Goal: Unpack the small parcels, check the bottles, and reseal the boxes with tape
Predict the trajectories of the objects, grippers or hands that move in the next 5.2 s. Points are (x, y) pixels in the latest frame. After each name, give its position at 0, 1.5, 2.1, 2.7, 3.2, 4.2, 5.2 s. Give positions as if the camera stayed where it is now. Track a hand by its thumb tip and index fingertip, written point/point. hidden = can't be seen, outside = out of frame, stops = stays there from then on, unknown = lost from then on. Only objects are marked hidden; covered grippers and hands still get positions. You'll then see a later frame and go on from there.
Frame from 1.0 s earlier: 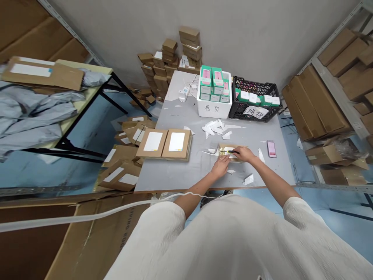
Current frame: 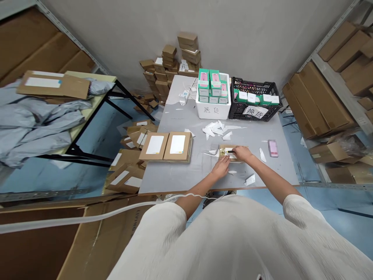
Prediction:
black and yellow utility knife: (233, 152) (265, 152) (260, 154) (256, 155) (258, 160) (259, 161) (256, 157)
left hand: (227, 168)/(232, 159) (234, 163)/(236, 156) (241, 161)/(243, 154) (239, 163)/(243, 156) (240, 162)/(244, 155) (240, 154)/(243, 148) (238, 155)/(243, 147)
right hand: (234, 153)/(233, 153) (267, 155)/(265, 156) (263, 156)/(261, 158) (257, 157)/(257, 158) (257, 161)/(260, 164) (261, 162)/(257, 160) (259, 160)/(256, 155)

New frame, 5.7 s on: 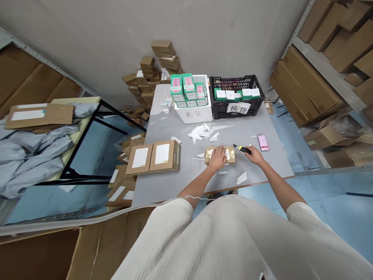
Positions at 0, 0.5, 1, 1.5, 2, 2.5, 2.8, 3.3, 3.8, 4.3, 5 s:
black and yellow utility knife: (243, 149) (223, 148) (228, 152) (235, 147) (237, 152) (239, 154) (236, 154) (239, 159) (241, 155) (239, 159) (239, 158)
left hand: (225, 157)/(227, 148) (214, 162)/(214, 157) (218, 155)/(216, 149) (222, 165)/(228, 150) (221, 164)/(227, 153) (221, 166)/(227, 157) (220, 166)/(227, 157) (220, 165)/(228, 157) (224, 160)/(228, 151) (221, 158)/(225, 150) (222, 155)/(225, 148)
right hand: (245, 153)/(244, 148) (226, 152)/(225, 149) (228, 155)/(229, 154) (234, 149)/(235, 149) (236, 153)/(237, 156) (242, 156)/(241, 156) (238, 156)/(238, 156) (238, 162)/(241, 162) (240, 157)/(243, 159) (241, 161)/(237, 158) (242, 161)/(239, 156)

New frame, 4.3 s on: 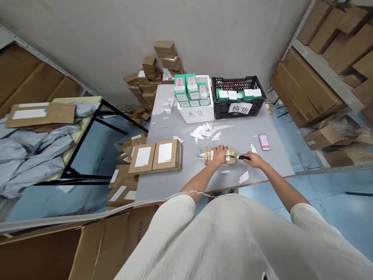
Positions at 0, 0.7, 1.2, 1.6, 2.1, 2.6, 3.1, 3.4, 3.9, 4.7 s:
black and yellow utility knife: (241, 157) (242, 156) (240, 155) (245, 151) (234, 152) (240, 150) (238, 153) (239, 152) (242, 148) (228, 150)
left hand: (224, 156)/(228, 149) (225, 154)/(228, 147) (224, 155)/(227, 147) (225, 157)/(225, 149) (212, 166)/(208, 152) (217, 159)/(212, 151) (215, 164)/(209, 151) (214, 162)/(211, 153) (212, 156)/(209, 152) (214, 165)/(219, 155)
right hand: (244, 159)/(240, 157) (244, 159)/(241, 155) (243, 158)/(240, 153) (247, 155)/(246, 150) (234, 157)/(233, 154) (239, 153)/(239, 151) (237, 155)/(238, 154) (238, 155)/(239, 154) (240, 150)/(241, 149) (230, 151)/(228, 149)

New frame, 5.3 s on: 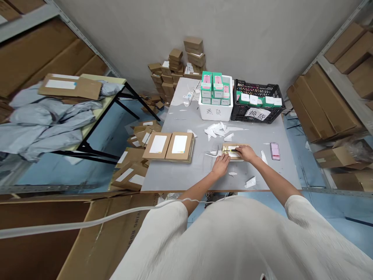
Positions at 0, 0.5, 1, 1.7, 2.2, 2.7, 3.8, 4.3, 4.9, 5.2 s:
black and yellow utility knife: (237, 149) (236, 150) (235, 150) (249, 150) (266, 152) (262, 153) (258, 160) (259, 159) (256, 160) (256, 160)
left hand: (226, 166)/(231, 157) (225, 167)/(231, 157) (226, 167)/(231, 157) (226, 166)/(232, 157) (231, 163)/(234, 153) (237, 159)/(243, 151) (235, 161)/(240, 157) (240, 155)/(243, 149) (238, 155)/(243, 148) (237, 154)/(242, 147)
right hand: (237, 152)/(236, 151) (237, 152)/(236, 151) (238, 151)/(236, 151) (250, 153)/(248, 151) (269, 152)/(266, 153) (265, 155)/(262, 154) (259, 161)/(260, 165) (262, 160)/(261, 162) (258, 163)/(255, 159) (258, 163)/(256, 158)

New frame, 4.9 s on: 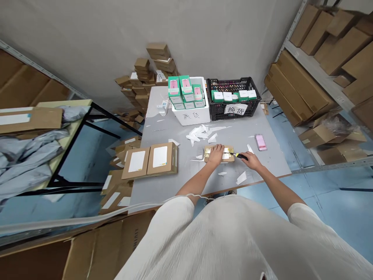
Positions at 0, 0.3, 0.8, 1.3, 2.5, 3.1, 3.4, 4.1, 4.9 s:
black and yellow utility knife: (240, 156) (240, 156) (239, 155) (241, 151) (230, 151) (238, 151) (239, 153) (243, 157) (243, 166)
left hand: (221, 155)/(225, 146) (220, 154)/(224, 146) (220, 156)/(224, 147) (220, 156)/(224, 148) (216, 163)/(217, 158) (228, 166)/(225, 150) (223, 168)/(232, 155) (225, 167)/(228, 159) (224, 167)/(228, 159)
right hand: (242, 158)/(239, 155) (242, 158)/(240, 154) (242, 158)/(239, 154) (243, 155)/(241, 150) (231, 154)/(230, 152) (236, 154)/(237, 153) unknown

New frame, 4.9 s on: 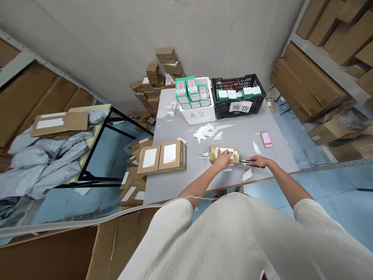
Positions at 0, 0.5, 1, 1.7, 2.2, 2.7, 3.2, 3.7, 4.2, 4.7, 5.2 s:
black and yellow utility knife: (248, 162) (247, 155) (247, 158) (254, 153) (249, 151) (249, 150) (247, 149) stops
left hand: (230, 163)/(233, 155) (227, 153)/(230, 147) (228, 153)/(230, 148) (228, 153)/(229, 148) (223, 162)/(218, 151) (226, 159)/(218, 150) (222, 159)/(217, 147) (213, 154)/(213, 142) (215, 155)/(215, 147) (219, 165)/(216, 149) (220, 167)/(216, 147)
right hand: (247, 165)/(251, 166) (250, 156)/(249, 158) (248, 160)/(244, 157) (255, 155)/(255, 152) (248, 155)/(250, 154) (249, 154)/(251, 152) (240, 148)/(240, 144) (236, 153)/(236, 149) (236, 151)/(238, 157) (236, 159)/(238, 158) (239, 161)/(240, 153)

